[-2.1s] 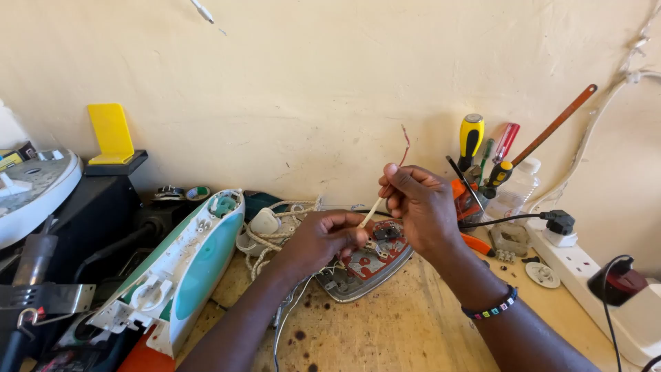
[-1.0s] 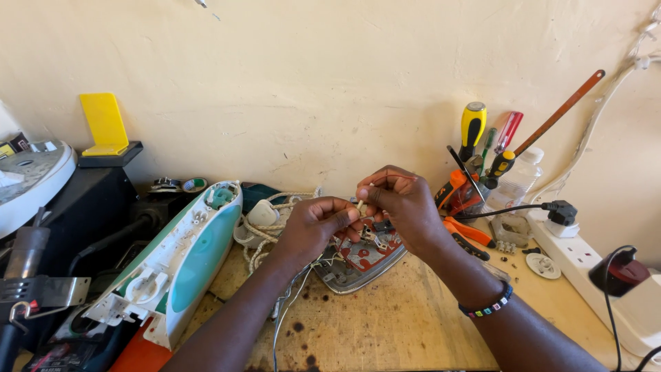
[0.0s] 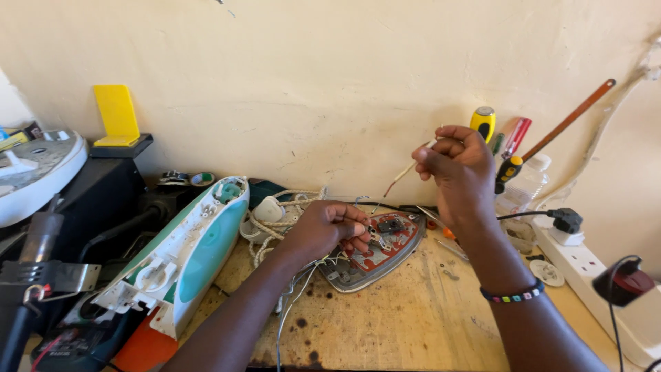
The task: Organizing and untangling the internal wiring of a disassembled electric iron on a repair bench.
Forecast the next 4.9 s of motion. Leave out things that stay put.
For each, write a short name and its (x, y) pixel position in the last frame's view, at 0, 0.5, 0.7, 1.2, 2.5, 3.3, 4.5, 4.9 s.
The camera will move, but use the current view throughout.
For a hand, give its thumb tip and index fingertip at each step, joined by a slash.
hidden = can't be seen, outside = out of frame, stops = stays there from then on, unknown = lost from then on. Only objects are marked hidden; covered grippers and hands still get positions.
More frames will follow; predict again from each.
cream insulating sleeve: (414, 163) (408, 158) (409, 158) (412, 159) (407, 168) (412, 163) (480, 128) (449, 140)
thin red wire: (390, 187) (381, 180) (384, 180) (389, 184) (386, 192) (389, 188) (411, 174) (380, 156)
left hand: (362, 230)/(368, 222) (362, 230)/(368, 222) (362, 230)/(370, 222) (364, 234)/(369, 223) (360, 225)/(367, 219) (359, 224)/(368, 220) (356, 225)/(365, 226) (350, 218)/(359, 215)
right hand: (418, 151)/(440, 132) (404, 160)/(415, 141) (409, 159)/(415, 143) (411, 160)/(417, 143) (403, 169)/(410, 158) (411, 165)/(417, 148) (478, 130)/(494, 121) (440, 151)/(456, 134)

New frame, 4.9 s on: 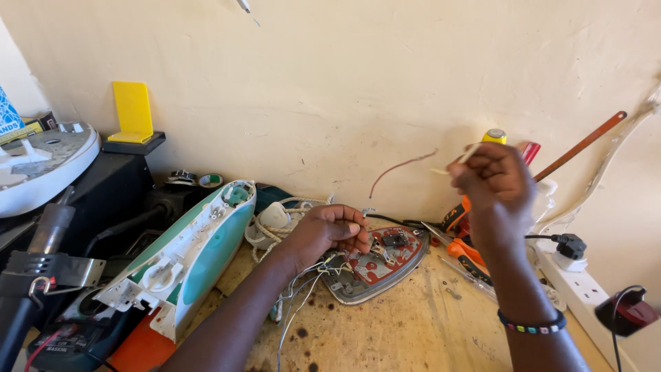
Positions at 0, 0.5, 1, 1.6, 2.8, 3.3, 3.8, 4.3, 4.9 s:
cream insulating sleeve: (463, 159) (399, 208) (396, 219) hidden (433, 269) stops
thin red wire: (390, 169) (378, 164) (378, 166) (375, 164) (344, 164) (344, 163) (344, 161) (345, 164) (339, 164)
left hand: (357, 229)/(366, 226) (355, 228)/(364, 218) (355, 235)/(365, 215) (353, 236)/(362, 209) (345, 205)/(351, 202) (340, 204)/(348, 201) (345, 205)/(349, 200) stops
right hand: (452, 169)/(469, 153) (405, 219)/(394, 206) (397, 223)/(396, 219) (402, 226)/(392, 215) (391, 223)/(385, 224) (356, 240)/(347, 241) (353, 240)/(346, 234) (350, 231)/(350, 227) (350, 227)/(352, 223)

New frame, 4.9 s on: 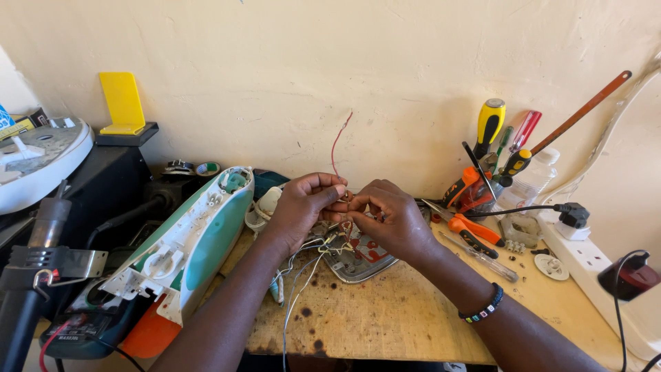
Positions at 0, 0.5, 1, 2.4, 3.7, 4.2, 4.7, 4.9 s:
thin red wire: (334, 148) (330, 151) (324, 150) (320, 150) (320, 150) (321, 150) (322, 158) (323, 163)
right hand: (348, 211)/(349, 207) (349, 213)/(353, 221) (352, 210)/(352, 210) (352, 209)/(356, 210) (345, 209)/(349, 214) stops

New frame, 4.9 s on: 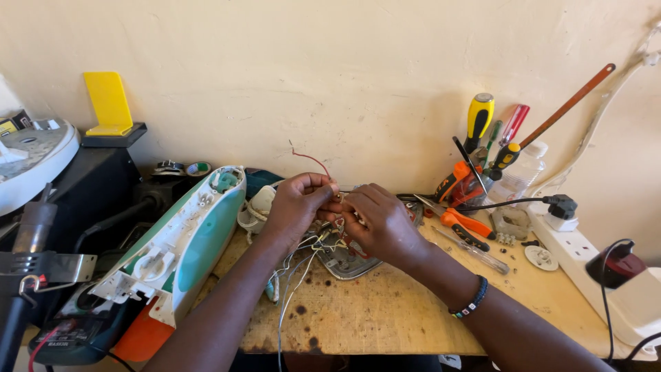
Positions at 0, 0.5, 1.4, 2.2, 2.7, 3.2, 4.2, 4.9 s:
thin red wire: (315, 160) (314, 157) (314, 160) (308, 193) (312, 176) (306, 172) (296, 200) (297, 190)
left hand: (338, 186)/(335, 186) (337, 185)/(336, 185) (335, 185)/(334, 186) (353, 204)/(343, 202) (337, 194)/(329, 195) (339, 193)/(331, 192) (344, 215)/(340, 208) (338, 209)/(338, 205)
right hand: (347, 206)/(344, 211) (343, 208)/(345, 211) (354, 202)/(351, 202) (353, 211)/(356, 211) (358, 207)/(357, 210) (354, 214)/(348, 211) (348, 216)/(341, 214) (342, 212)/(338, 212)

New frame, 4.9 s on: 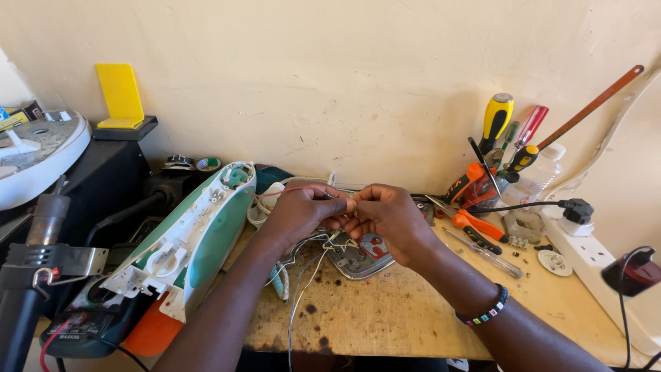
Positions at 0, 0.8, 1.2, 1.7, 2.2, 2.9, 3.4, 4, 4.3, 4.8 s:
thin red wire: (307, 187) (301, 179) (310, 175) (318, 168) (326, 150) (310, 152) (314, 154) (320, 151) (320, 151) (375, 151)
left hand: (348, 207)/(348, 203) (347, 203)/(351, 203) (344, 200)/(348, 202) (347, 203)/(347, 196) (350, 205)/(351, 191) (350, 203)/(352, 194) (346, 201)/(347, 188) (348, 198)/(349, 186) (352, 197)/(349, 185) (311, 163)/(318, 161)
right hand: (352, 210)/(348, 210) (362, 206)/(355, 206) (371, 206)/(364, 197) (352, 222)/(348, 211) (351, 220)/(347, 213) (359, 209)/(354, 212) (378, 196)/(370, 199) (353, 215)/(354, 209) (353, 215)/(354, 215) (363, 210)/(364, 209)

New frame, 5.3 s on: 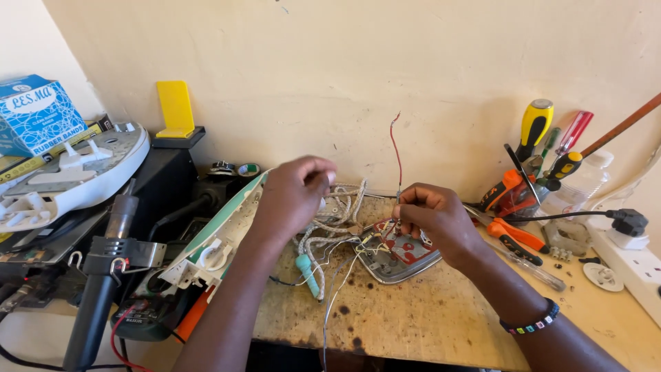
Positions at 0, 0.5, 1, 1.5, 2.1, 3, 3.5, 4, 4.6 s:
thin red wire: (398, 155) (391, 154) (386, 156) (389, 156) (395, 152) (415, 152) (404, 154) (406, 150) (388, 158)
braided power cord with plug: (325, 227) (337, 214) (340, 221) (350, 218) (351, 211) (350, 231) (343, 244) stops
left hand: (332, 179)/(337, 173) (319, 222)/(320, 224) (333, 213)/(339, 227) (350, 189)/(359, 197) (338, 188)/(333, 186) (380, 209)/(382, 201) (386, 211)/(385, 202) (391, 218)/(390, 210) (390, 224)/(392, 213)
right hand: (397, 212)/(397, 213) (400, 213)/(397, 213) (399, 216)/(395, 214) (389, 219)/(383, 210) (385, 207)/(382, 207) (397, 210)/(389, 199) (389, 211)/(384, 198) (393, 209)/(387, 200) (396, 211)/(400, 190)

